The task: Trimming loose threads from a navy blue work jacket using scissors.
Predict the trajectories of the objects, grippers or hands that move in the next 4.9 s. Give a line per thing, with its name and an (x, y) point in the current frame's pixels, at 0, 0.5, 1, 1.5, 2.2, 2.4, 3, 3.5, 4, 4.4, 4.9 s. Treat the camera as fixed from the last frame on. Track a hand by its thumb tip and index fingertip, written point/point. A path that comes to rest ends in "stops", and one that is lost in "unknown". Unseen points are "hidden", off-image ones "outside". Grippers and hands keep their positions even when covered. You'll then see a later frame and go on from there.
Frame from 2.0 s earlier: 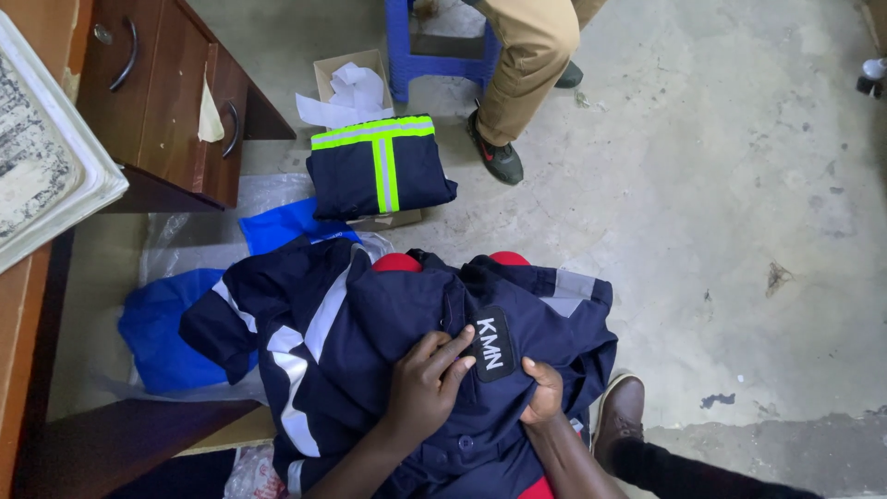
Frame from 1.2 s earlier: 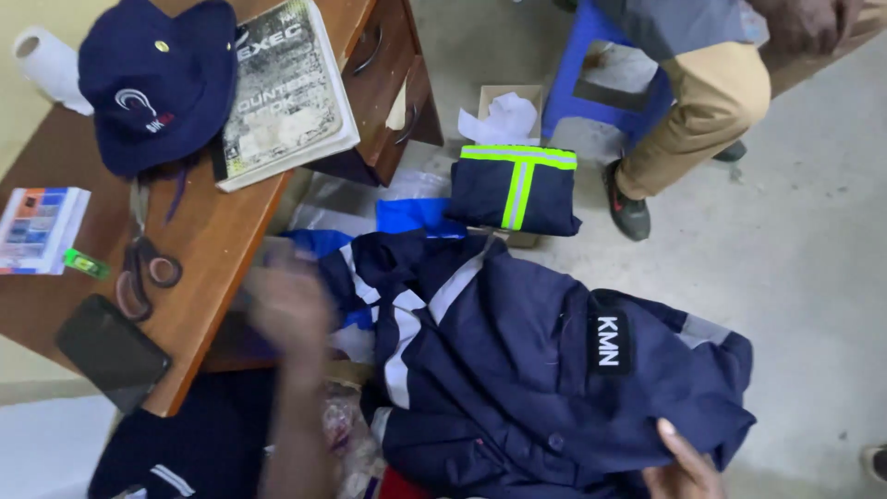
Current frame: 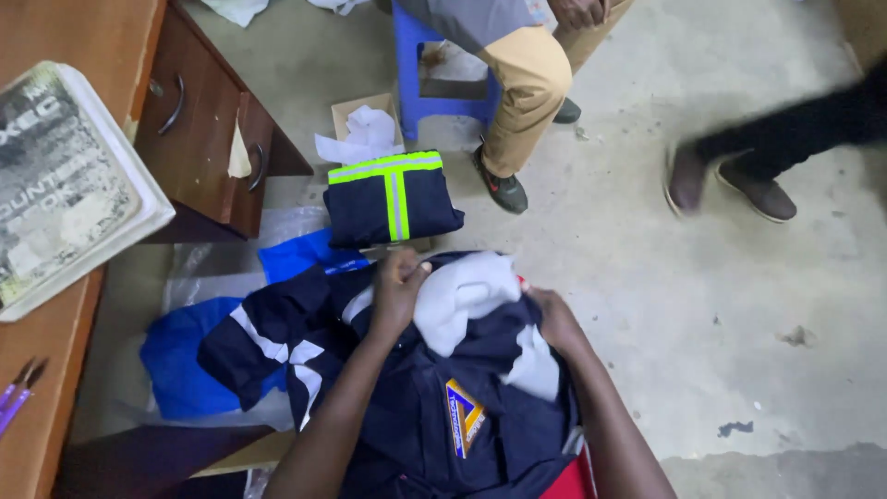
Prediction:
navy blue work jacket: (423, 381) (430, 369) (425, 377) (420, 377) (421, 365) (416, 372) (411, 367) (423, 364) (415, 369) (412, 372) (421, 370)
left hand: (429, 264)/(416, 255) (454, 291)/(446, 299) (386, 352)/(370, 389) (442, 346)/(422, 371) (448, 294)/(448, 304) (458, 287)/(455, 293) (548, 415)/(563, 422) (480, 290)/(466, 273) (490, 308)/(480, 287) (481, 300)/(487, 290) (421, 274)/(448, 272)
right hand: (515, 286)/(506, 302) (535, 297)/(542, 283) (474, 412)/(521, 409) (489, 319)/(512, 313) (489, 299)/(512, 291) (458, 295)/(486, 291) (448, 298)/(476, 305) (493, 301)/(509, 312) (493, 303)/(499, 304) (476, 321)/(478, 325) (447, 288)/(459, 297)

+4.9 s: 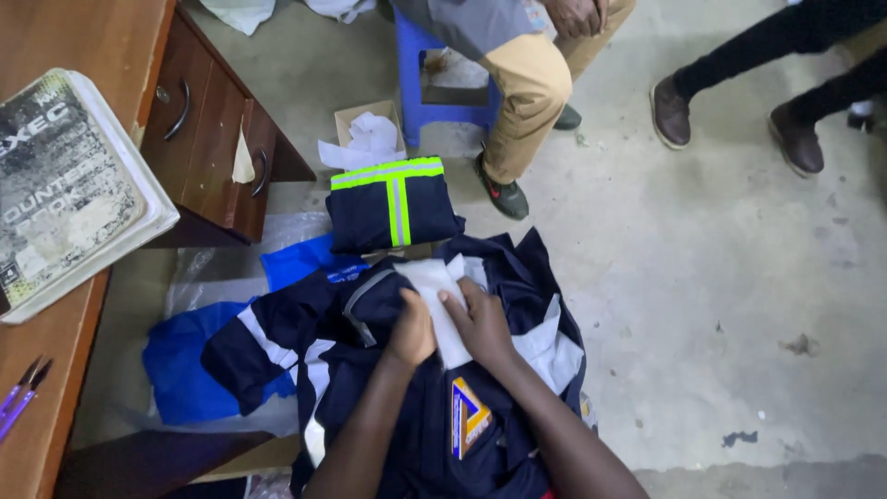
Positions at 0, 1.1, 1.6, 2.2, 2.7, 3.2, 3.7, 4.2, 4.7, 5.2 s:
navy blue work jacket: (416, 374) (416, 349) (418, 362) (424, 371) (417, 379) (416, 370) (421, 359) (423, 361) (424, 363) (412, 359)
large black-handled scissors: hidden outside outside outside (155, 405) (398, 378) (392, 348) (422, 330) (415, 322) (385, 365)
left hand: (417, 278)/(444, 276) (479, 353)/(487, 339) (470, 355)/(479, 306) outside outside (376, 409)/(376, 391) (363, 367)/(360, 374) (397, 348)/(382, 354) (412, 358)/(406, 341) (389, 407)/(387, 386)
right hand: (442, 292)/(455, 301) (494, 320)/(487, 309) (491, 313)/(488, 307) (473, 309)/(471, 307) (468, 325)/(475, 320) (478, 312)/(479, 324) (477, 318)/(470, 318) (466, 331)/(466, 337) (488, 335)/(480, 320) (462, 309)/(460, 306)

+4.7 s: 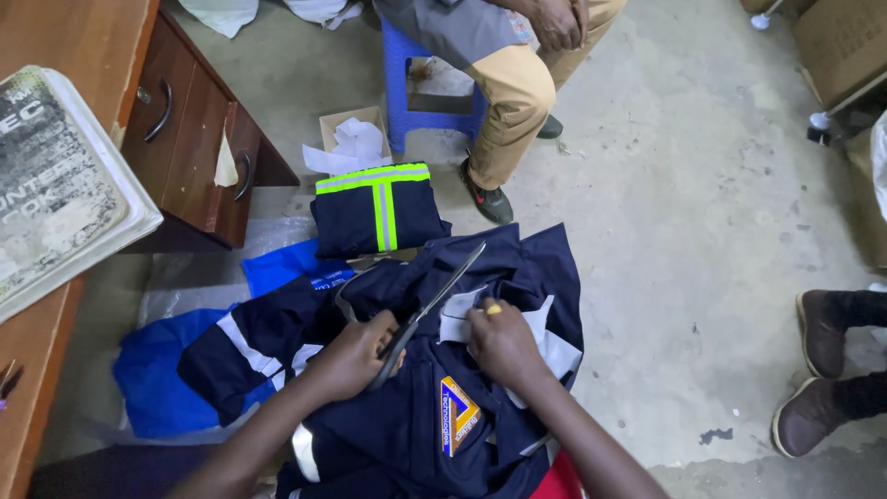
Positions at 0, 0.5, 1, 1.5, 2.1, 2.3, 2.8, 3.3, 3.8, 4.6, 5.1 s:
navy blue work jacket: (416, 367) (403, 365) (395, 368) (408, 357) (410, 352) (413, 353) (415, 351) (405, 364) (396, 383) (387, 397) (401, 370)
large black-handled scissors: (412, 324) (381, 367) (369, 346) (394, 308) (398, 296) (396, 301) (398, 304) (459, 391) (472, 399) (456, 383) (398, 344)
white backing scraps: hidden (455, 294) (472, 290) (524, 303) (523, 307) (521, 309) (523, 308) (495, 316) (473, 322) (462, 356) (557, 327)
left hand: (406, 362)/(399, 345) (383, 412)/(380, 390) (344, 389)/(343, 335) (360, 332)/(372, 294) (356, 308)/(376, 283) (355, 320)/(374, 290) (356, 334)/(372, 297) (463, 467)/(478, 430) (508, 451)/(510, 420) (490, 409)/(494, 395) (438, 374)/(423, 349)
right hand: (479, 339)/(471, 323) (453, 313)/(451, 310) (482, 301)/(482, 306) (493, 279)/(492, 289) (491, 281)/(486, 290) (488, 286)/(485, 294) (496, 282)/(491, 291) (481, 312)/(494, 325) (463, 290)/(463, 290) (450, 313)/(462, 331) (546, 306)/(548, 307)

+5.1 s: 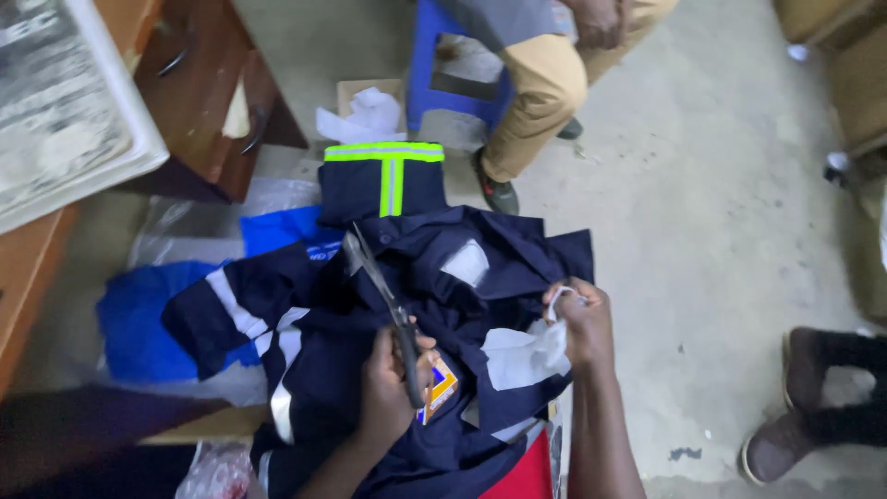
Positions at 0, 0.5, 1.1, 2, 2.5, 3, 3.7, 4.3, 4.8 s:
navy blue work jacket: (395, 347) (402, 339) (407, 352) (378, 340) (395, 361) (391, 366) (366, 342) (370, 331) (375, 321)
large black-handled scissors: (398, 319) (506, 298) (460, 376) (427, 320) (462, 316) (426, 261) (412, 351) (440, 402) (469, 383)
white backing scraps: (557, 326) hidden hidden hidden hidden hidden (479, 360) (481, 333) (489, 325)
left hand: (431, 356)/(420, 329) (491, 326)/(488, 312) (432, 412)/(429, 404) (443, 351)/(433, 337) (463, 347)/(460, 331) (454, 292)/(433, 296) (432, 380)/(430, 371) (449, 456)/(450, 442) (483, 434)/(486, 419)
right hand: (548, 303)/(551, 304) (518, 407)/(517, 406) (532, 414)/(552, 407) (497, 333)/(496, 325) (477, 462)/(489, 467) (480, 375)/(506, 361) (485, 311)/(478, 299) (467, 279)/(464, 296) (480, 276)/(477, 291)

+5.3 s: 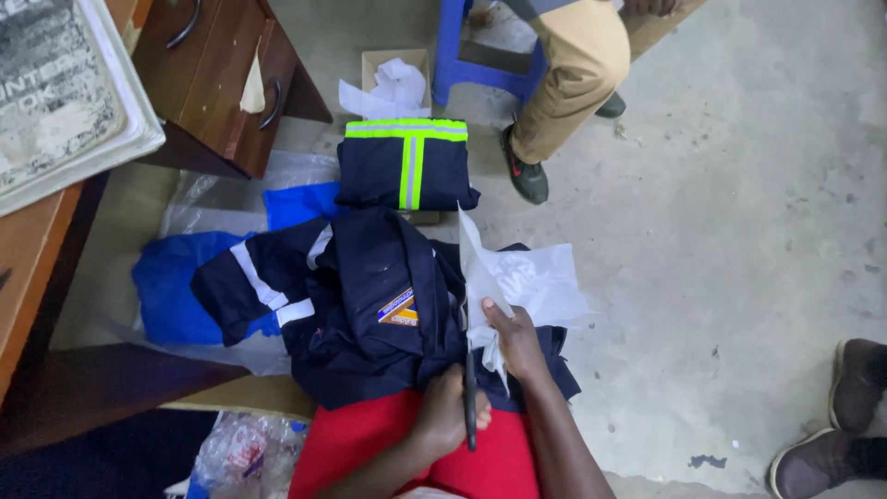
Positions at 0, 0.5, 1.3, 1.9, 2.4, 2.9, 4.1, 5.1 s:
navy blue work jacket: (381, 312) (385, 305) (412, 302) (418, 295) (415, 307) (392, 321) (388, 326) (407, 325)
large black-handled scissors: (468, 367) (420, 335) (380, 400) (419, 340) (389, 335) (494, 292) (431, 453) (467, 409)
white backing scraps: (488, 349) (502, 343) (463, 431) (482, 409) (533, 413) (538, 346) (505, 443) (487, 456)
left hand: (479, 399)/(482, 393) (392, 372)/(396, 372) (324, 417)/(325, 419) (361, 357)/(357, 369) (351, 342)/(348, 349) (474, 326)/(480, 297) (414, 487)/(417, 470) (450, 466)/(459, 465)
right hand: (485, 302)/(490, 328) (507, 311)/(501, 289) (480, 381)/(469, 383) (483, 364)/(486, 371) (532, 363)/(526, 354) (535, 324)/(536, 318) (517, 355)/(512, 334) (504, 377)/(502, 351)

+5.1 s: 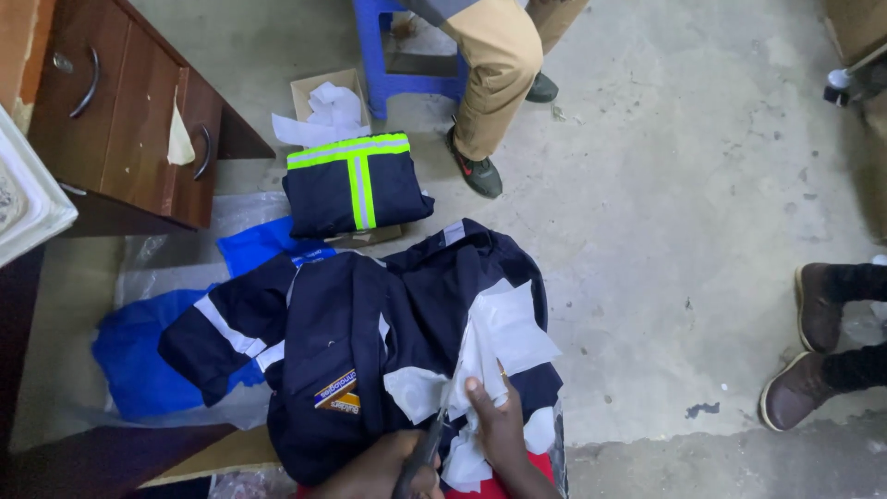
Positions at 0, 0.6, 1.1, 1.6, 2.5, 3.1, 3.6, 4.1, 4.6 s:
navy blue work jacket: (367, 347) (376, 338) (387, 349) (376, 363) (382, 373) (377, 344) (179, 307) (244, 331) (212, 337)
large black-handled scissors: (439, 419) (457, 380) (437, 248) (430, 281) (310, 357) (283, 329) (198, 357) (82, 395) (170, 435)
white backing scraps: (468, 460) (477, 456) (472, 449) (483, 447) (560, 374) (543, 332) (454, 381) (338, 446) (328, 375)
left hand: (430, 480)/(440, 476) (459, 427)/(467, 434) (442, 290)/(434, 280) (434, 308)/(425, 292) (356, 406)/(340, 382) (314, 353)/(285, 330) (57, 82)/outside (153, 384)/(125, 382) (234, 445)/(218, 414)
right hand: (470, 379)/(469, 352) (471, 376)/(462, 368) (469, 386)/(456, 384) (450, 474)/(465, 430) (578, 353)/(557, 362) (536, 299)/(528, 290) (317, 380)/(330, 355) (302, 443)/(342, 453) (309, 396)/(296, 377)

